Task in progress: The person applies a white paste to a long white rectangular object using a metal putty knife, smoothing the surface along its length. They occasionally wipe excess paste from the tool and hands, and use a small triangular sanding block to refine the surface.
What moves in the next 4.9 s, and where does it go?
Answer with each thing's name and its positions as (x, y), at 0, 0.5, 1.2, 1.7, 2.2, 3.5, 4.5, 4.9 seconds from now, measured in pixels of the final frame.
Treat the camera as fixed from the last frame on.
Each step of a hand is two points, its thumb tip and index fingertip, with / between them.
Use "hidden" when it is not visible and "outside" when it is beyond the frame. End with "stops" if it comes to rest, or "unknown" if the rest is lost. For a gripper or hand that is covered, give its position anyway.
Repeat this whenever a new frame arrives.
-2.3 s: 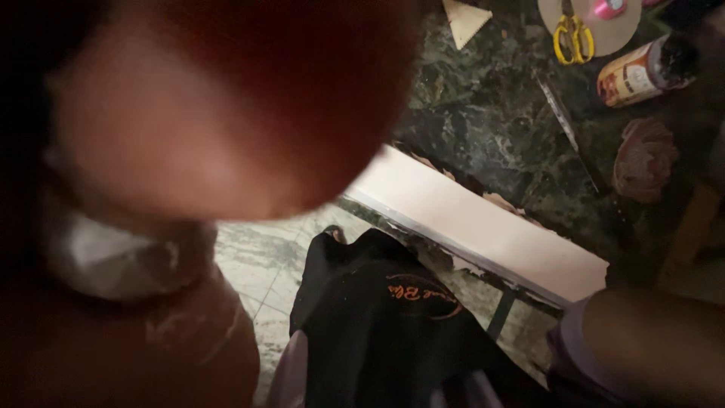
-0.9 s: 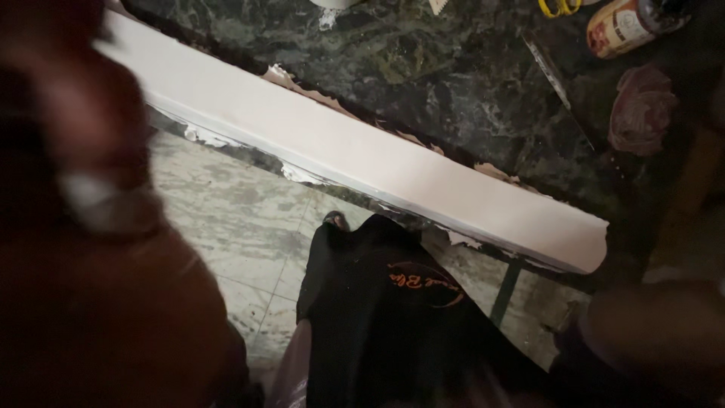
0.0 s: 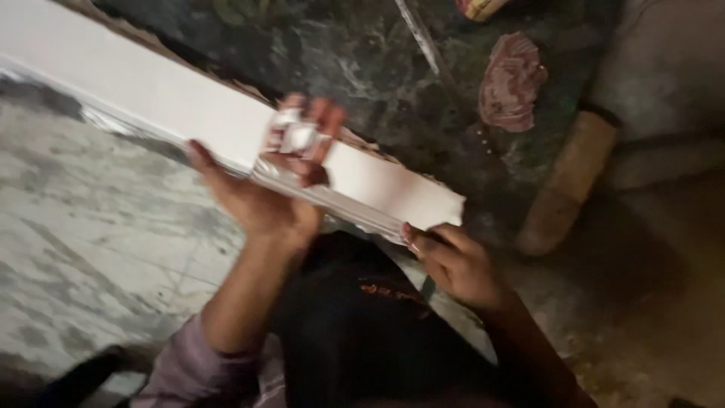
flat steel ruler: (334, 204) (403, 160) (419, 169) (411, 169) (433, 183) (106, 266) outside outside
left hand: (184, 149)/(297, 104) (73, 239)/(160, 180) (194, 167)/(265, 136) (89, 170)/(179, 93) (49, 200)/(123, 123) outside outside outside
right hand: (423, 256)/(413, 236) (474, 207)/(468, 198) (492, 239)/(481, 226) (476, 230)/(469, 216) (484, 227)/(478, 217) (184, 252)/(199, 254) outside (16, 110)/(11, 85)

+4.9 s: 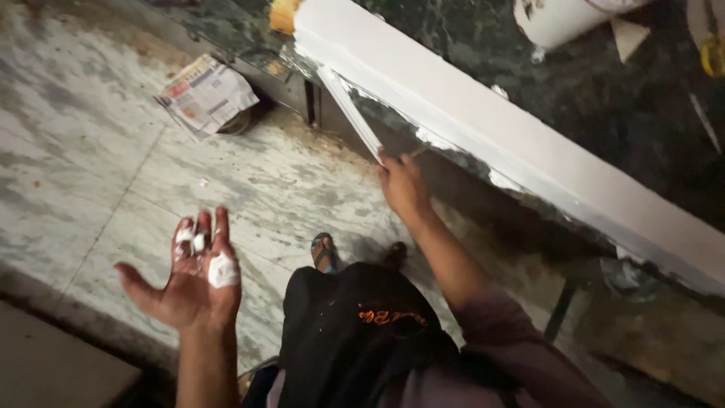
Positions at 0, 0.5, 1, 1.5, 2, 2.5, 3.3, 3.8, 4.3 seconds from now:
flat steel ruler: (353, 119) (483, 205) (500, 256) (492, 274) (458, 223) (491, 201) (637, 311) (548, 285) (506, 230)
left hand: (110, 272)/(187, 226) (257, 204)/(327, 196) (439, 216)/(493, 230) (352, 206)/(424, 173) (245, 223)/(309, 179) (241, 203)/(292, 158) (456, 214)/(513, 209) (391, 204)/(490, 173) (376, 206)/(498, 157)
right hand: (379, 167)/(379, 149) (488, 259)/(495, 242) (539, 323)/(527, 319) (546, 328)/(532, 323) (503, 275)/(497, 256) (523, 248)/(520, 233) (658, 390)/(650, 376) (606, 336)/(596, 345) (574, 281)/(569, 272)

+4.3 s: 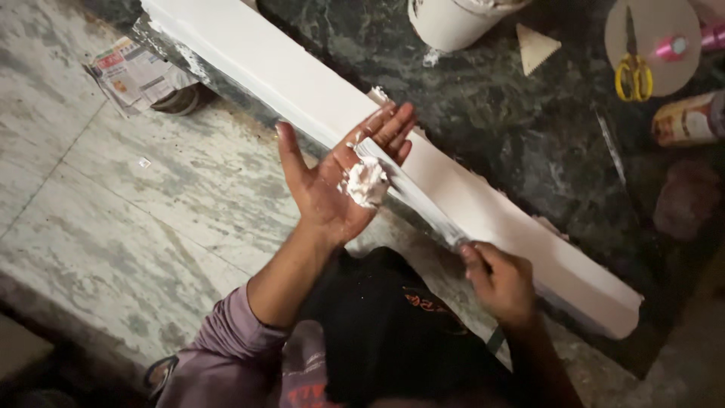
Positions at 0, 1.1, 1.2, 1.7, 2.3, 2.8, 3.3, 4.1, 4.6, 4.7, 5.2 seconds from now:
flat steel ruler: (416, 198) (523, 60) (416, 49) outside (392, 99) (475, 149) (561, 35) (484, 156) (556, 202) (574, 197) (474, 19)
left hand: (272, 130)/(390, 107) (100, 204)/(166, 155) (95, 195)/(163, 152) (56, 231)/(123, 190) (91, 180)/(162, 148) (148, 182)/(217, 155) (171, 209)/(235, 174) (180, 203)/(183, 191) (205, 213)/(236, 185) (196, 217)/(236, 185) (218, 224)/(275, 202)
right hand: (464, 249)/(465, 244) (555, 150)/(544, 141) (483, 128)/(478, 91) (344, 29)/(334, 4) (431, 124)/(423, 107) (518, 179)/(508, 162) (581, 86)/(580, 48) (524, 168)/(542, 180) (615, 232)/(621, 231) (627, 237)/(628, 240) (486, 58)/(493, 31)

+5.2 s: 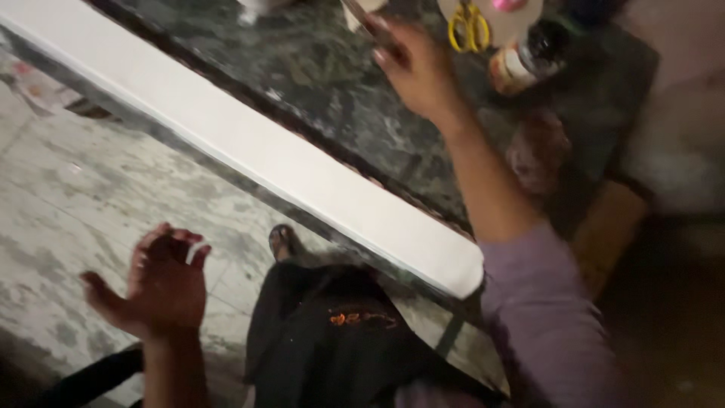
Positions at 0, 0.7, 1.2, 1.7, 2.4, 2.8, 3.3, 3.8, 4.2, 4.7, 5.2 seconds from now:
flat steel ruler: (358, 14) (426, 55) (361, 122) stops
cream triangular serrated scraper: (415, 15) (415, 15) (415, 15) outside (619, 207) (694, 255) outside outside outside outside (719, 238)
red and white striped cloth: (539, 153) (539, 153) (539, 153) (539, 153) (539, 153) (545, 101) outside (607, 152) (587, 146) (582, 169) (582, 169)
left hand: (86, 283)/(160, 244) (66, 224)/(81, 217) (80, 240)/(97, 224) (128, 237)/(127, 217) (468, 173)/(485, 117) (503, 122)/(506, 96) (625, 157)/(597, 142) (526, 99)/(541, 112) (508, 90)/(539, 96) (541, 99)/(512, 68) (454, 237)/(440, 204)
right hand: (377, 55)/(379, 26) (470, 119)/(476, 91) (420, 60)/(434, 63) (392, 18)/(406, 10) (561, 233)/(553, 235) (597, 270)/(583, 263) (588, 193)/(578, 183) (594, 174)/(573, 163) (568, 179)/(555, 165) (631, 199)/(608, 188) (622, 208)/(620, 200)

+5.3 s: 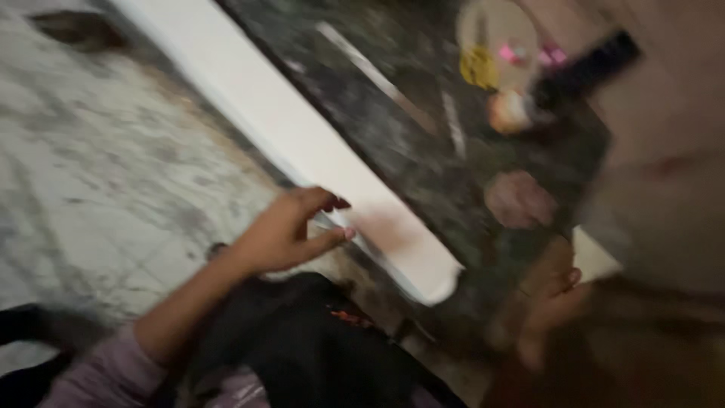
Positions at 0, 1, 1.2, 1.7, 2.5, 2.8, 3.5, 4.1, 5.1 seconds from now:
cream triangular serrated scraper: (592, 256) (61, 131) (19, 102) outside outside outside (160, 78) (228, 143) (306, 224)
left hand: (348, 231)/(343, 202) (26, 134)/(41, 122) outside outside outside outside outside (31, 157)/(42, 137) (91, 185)/(109, 163)
right hand: (560, 247)/(560, 241) (96, 140)/(106, 133) (46, 126)/(53, 126) outside outside (65, 15)/(78, 17) (170, 105)/(181, 98) (230, 169)/(240, 173) (305, 250)/(312, 250)

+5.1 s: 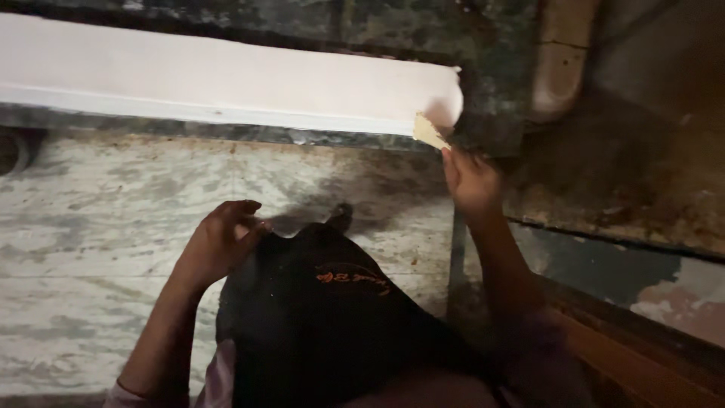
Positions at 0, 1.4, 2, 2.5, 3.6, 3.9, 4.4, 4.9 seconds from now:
cream triangular serrated scraper: (428, 133) (172, 102) outside outside (182, 130) (276, 128) (453, 136) (567, 105)
left hand: (265, 227)/(256, 205) (36, 243)/(62, 234) outside outside outside (33, 296)/(66, 284) (109, 278)/(131, 275) (146, 250)/(160, 247)
right hand: (446, 153)/(450, 149) (207, 107)/(201, 96) outside outside (204, 113)/(189, 112) (306, 115)/(288, 113) (481, 130)/(464, 122) (605, 117)/(598, 109)

